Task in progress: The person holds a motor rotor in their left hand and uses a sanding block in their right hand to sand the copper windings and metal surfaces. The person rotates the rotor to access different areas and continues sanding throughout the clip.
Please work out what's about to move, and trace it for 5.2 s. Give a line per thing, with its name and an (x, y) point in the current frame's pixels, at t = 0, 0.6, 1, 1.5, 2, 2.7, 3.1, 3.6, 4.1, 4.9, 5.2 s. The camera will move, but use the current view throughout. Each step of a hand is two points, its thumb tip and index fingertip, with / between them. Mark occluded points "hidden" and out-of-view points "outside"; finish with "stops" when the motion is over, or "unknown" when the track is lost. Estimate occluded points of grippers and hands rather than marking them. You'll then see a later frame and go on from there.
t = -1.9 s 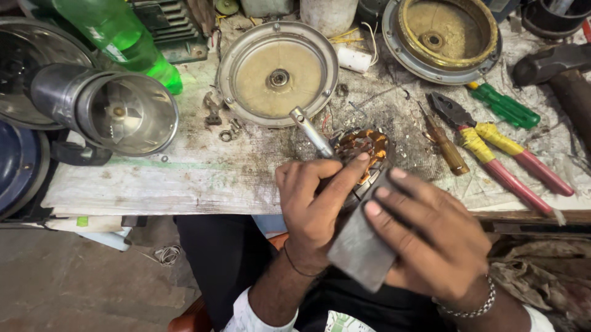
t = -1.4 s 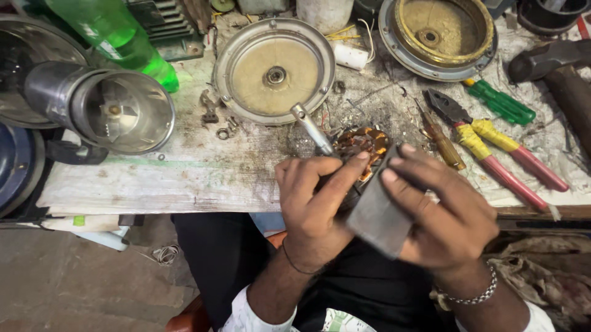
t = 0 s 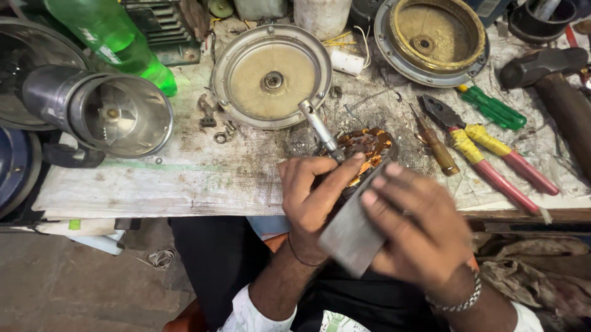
motor rotor with copper windings and shaft: (362, 159) (369, 154) (370, 147) (369, 155) (371, 152) (369, 151) (355, 142) (350, 136) (348, 138) (356, 144) (369, 151)
gray rectangular sanding block: (360, 223) (403, 183) (506, 147) (471, 116) (403, 186) (422, 146) (463, 107) (459, 104) (455, 108) (443, 131) (439, 136)
left hand: (366, 192)/(356, 155) (376, 181)/(377, 132) (392, 157)/(372, 124) (390, 168)/(369, 133) (387, 179)/(372, 133) (386, 162)/(370, 130) (371, 154)/(354, 123) (372, 150)/(332, 132) (371, 157)/(339, 128) (379, 160)/(352, 135) (393, 167)/(366, 138)
right hand: (354, 229)/(364, 197) (385, 186)/(405, 152) (472, 144)/(485, 137) (453, 140)/(451, 127) (387, 178)/(411, 149) (417, 148)/(418, 134) (462, 129)/(448, 119) (489, 123)/(461, 125) (462, 126)/(444, 114) (460, 132)/(462, 109) (440, 148)/(448, 115)

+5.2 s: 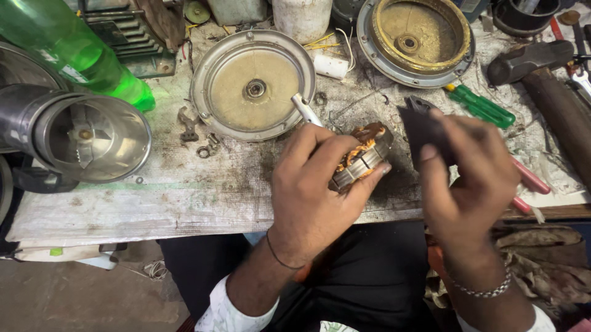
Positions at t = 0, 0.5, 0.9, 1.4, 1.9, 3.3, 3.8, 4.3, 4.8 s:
motor rotor with copper windings and shaft: (358, 157) (359, 158) (358, 159) (364, 159) (365, 153) (365, 155) (370, 151) (368, 154) (363, 160)
gray rectangular sanding block: (428, 136) (397, 149) (392, 159) (407, 140) (394, 163) (399, 146) (401, 133) (408, 133) (400, 145)
left hand: (384, 172)/(355, 144) (377, 174)/(358, 145) (371, 168)/(356, 148) (376, 171)/(361, 150) (377, 175)/(364, 152) (380, 170)/(365, 139) (388, 164)/(367, 131) (381, 167)/(366, 136) (376, 173)/(366, 141)
right hand: (430, 149)/(436, 115) (396, 177)/(396, 143) (398, 169)/(387, 154) (409, 166)/(400, 156) (401, 184)/(390, 174) (406, 169)/(407, 151) (406, 151)/(407, 129) (410, 153)/(404, 139) (407, 162)/(397, 157)

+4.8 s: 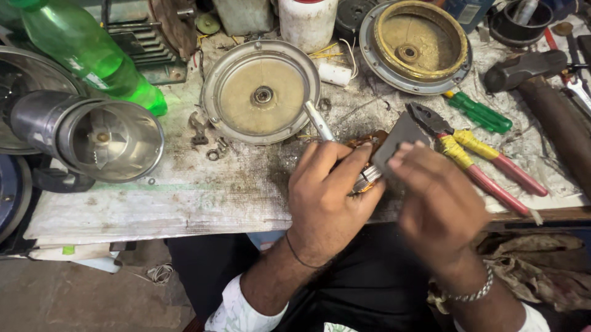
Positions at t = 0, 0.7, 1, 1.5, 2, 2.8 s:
right hand: (408, 166)/(399, 160) (404, 166)/(393, 164) (406, 165)/(393, 163) (396, 173)/(388, 173) (400, 171)/(388, 168) (404, 170)/(391, 167)

